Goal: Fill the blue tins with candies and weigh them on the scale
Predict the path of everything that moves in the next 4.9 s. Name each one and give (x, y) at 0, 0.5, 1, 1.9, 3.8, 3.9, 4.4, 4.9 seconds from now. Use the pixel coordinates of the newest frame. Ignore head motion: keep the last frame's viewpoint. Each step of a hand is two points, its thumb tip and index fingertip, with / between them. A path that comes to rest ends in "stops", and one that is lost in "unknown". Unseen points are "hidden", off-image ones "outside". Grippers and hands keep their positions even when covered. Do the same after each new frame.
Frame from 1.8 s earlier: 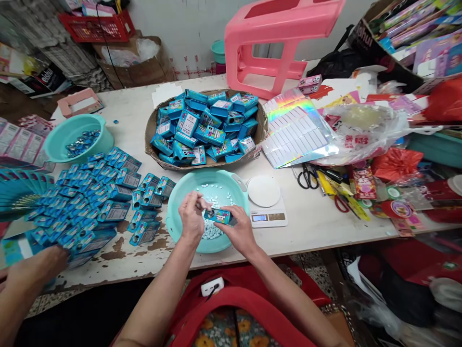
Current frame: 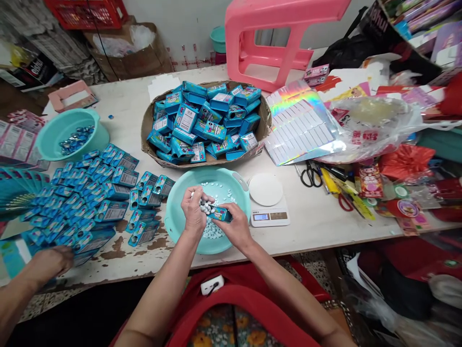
blue candy tin: (219, 214) (219, 211) (233, 211) (268, 186) stops
blue candy tin: hidden hidden hidden (218, 141) (225, 221) (225, 219) (219, 218) (221, 218)
left hand: (201, 189)/(200, 193) (206, 186)/(208, 196) (205, 191)/(206, 197) (208, 142)/(203, 135) (224, 236)/(225, 228) (221, 231)/(220, 227) (196, 194)/(197, 201) (201, 193)/(203, 201)
right hand: (214, 220)/(217, 209) (218, 217)/(222, 205) (233, 217)/(239, 203) (277, 194)/(283, 183) (230, 227)/(233, 216) (231, 224)/(235, 213) (216, 224)/(219, 213) (215, 223)/(218, 211)

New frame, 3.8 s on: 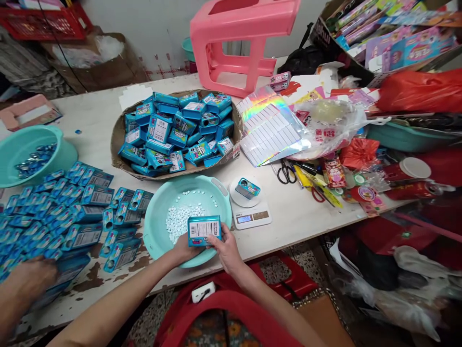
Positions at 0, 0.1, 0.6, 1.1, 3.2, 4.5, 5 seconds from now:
blue candy tin: (204, 230) (204, 229) (198, 229) (199, 228) (203, 218) (199, 224) (205, 221)
handful of white candies: hidden hidden (174, 223) (178, 222) hidden (187, 218) (186, 211)
left hand: (207, 245)/(208, 237) (204, 241)/(203, 236) (170, 207)/(172, 215) (175, 206)/(177, 214) unknown
right hand: (209, 236)/(212, 224) (209, 233)/(214, 221) (195, 235)/(198, 223) (194, 235)/(196, 222) (204, 224)/(208, 212) (199, 231)/(201, 218) (204, 230)/(207, 217)

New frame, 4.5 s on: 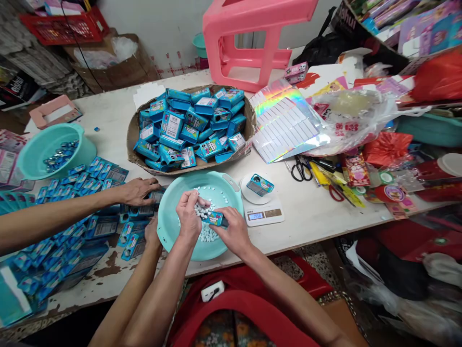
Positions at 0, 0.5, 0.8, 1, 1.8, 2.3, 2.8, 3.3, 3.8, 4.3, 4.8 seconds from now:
blue candy tin: (212, 218) (219, 215) (225, 232) (247, 237) (297, 225) (297, 230) (298, 233) (302, 234) (297, 232) (296, 231) (303, 231)
handful of white candies: (201, 211) (200, 204) hidden hidden hidden hidden hidden hidden (219, 224) hidden hidden
right hand: (212, 224)/(214, 212) (217, 224)/(220, 210) (224, 242)/(229, 224) (246, 246)/(250, 230) (296, 230)/(298, 221) (297, 234)/(301, 226) (297, 239)/(302, 231) (301, 239)/(306, 232) (296, 237)/(301, 228) (296, 235)/(300, 228) (303, 235)/(306, 228)

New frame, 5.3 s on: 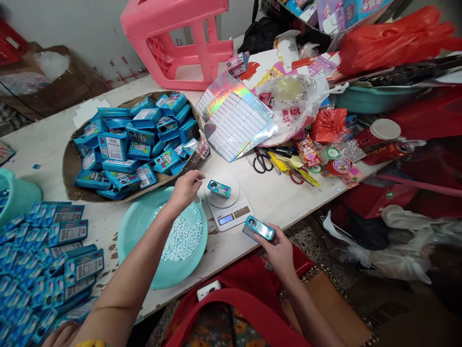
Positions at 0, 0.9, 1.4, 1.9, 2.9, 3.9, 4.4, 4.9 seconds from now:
blue candy tin: (219, 189) (220, 187) (104, 238) (103, 241) stops
blue candy tin: (258, 230) (258, 232) (242, 228) (238, 232) (190, 241) (224, 199) (223, 187) (223, 187)
left hand: (201, 183)/(205, 181) (216, 193)/(214, 183) (99, 238)/(84, 240) (185, 245)/(183, 237) (140, 229)/(144, 240) (150, 196)/(146, 190) (179, 156)/(172, 157) (172, 158)/(168, 158)
right hand: (257, 236)/(263, 225) (255, 237)/(262, 226) (234, 239)/(241, 226) (229, 243)/(236, 229) (178, 256)/(178, 240) (215, 207)/(221, 196) (233, 195)/(239, 182) (238, 205)/(242, 197)

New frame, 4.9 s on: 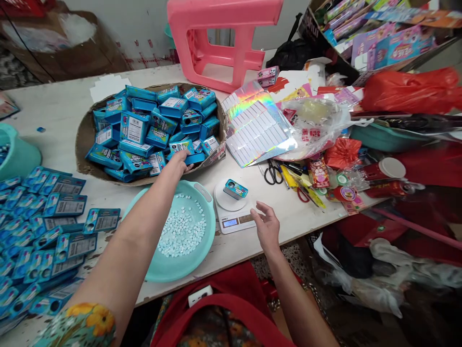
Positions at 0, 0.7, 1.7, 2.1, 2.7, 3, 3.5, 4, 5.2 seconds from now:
blue candy tin: (235, 189) (235, 189) (235, 189) (235, 189) (235, 189) (235, 189) (236, 190) (199, 227) (234, 198)
blue candy tin: (195, 158) (226, 249) (210, 264) (215, 253) (281, 222) (278, 219) stops
teal plastic basin of white candies: (170, 230) (174, 230) (157, 244) (168, 236) stops
handful of white candies: hidden hidden hidden hidden hidden hidden (174, 234) (164, 231) hidden
left hand: (193, 151)/(188, 150) (146, 221)/(140, 214) unknown
right hand: (255, 211)/(258, 204) (226, 239)/(224, 228) (205, 256)/(204, 245) (216, 241)/(214, 229) (279, 222)/(291, 218) (275, 221)/(296, 218) (234, 196)/(240, 186) (190, 239)/(190, 225) (230, 207)/(235, 195)

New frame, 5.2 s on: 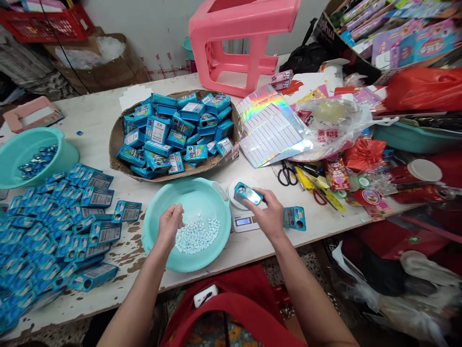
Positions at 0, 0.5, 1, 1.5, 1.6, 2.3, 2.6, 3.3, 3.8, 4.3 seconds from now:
blue candy tin: (294, 218) (294, 218) (294, 218) (294, 218) (294, 218) (291, 221) (286, 233) (197, 233) (194, 235) (192, 235)
handful of white candies: hidden hidden (197, 232) (208, 228) (203, 225) (194, 226) (193, 225) (179, 225) (173, 228) (169, 230)
left hand: (182, 205)/(183, 214) (186, 226)/(183, 222) (204, 234)/(199, 232) (211, 215)/(212, 218) (207, 214)/(208, 217) (196, 214)/(199, 216) (193, 210)/(194, 217) (173, 206)/(176, 211) (166, 207)/(170, 219) (166, 208)/(170, 214)
right hand: (246, 200)/(251, 190) (231, 216)/(238, 209) (210, 219)/(213, 221) (221, 213)/(222, 215) (225, 212)/(226, 212) (302, 224)/(293, 219) (277, 235)/(286, 224) (191, 240)/(194, 226) (186, 241)/(190, 226) (185, 242)/(191, 226)

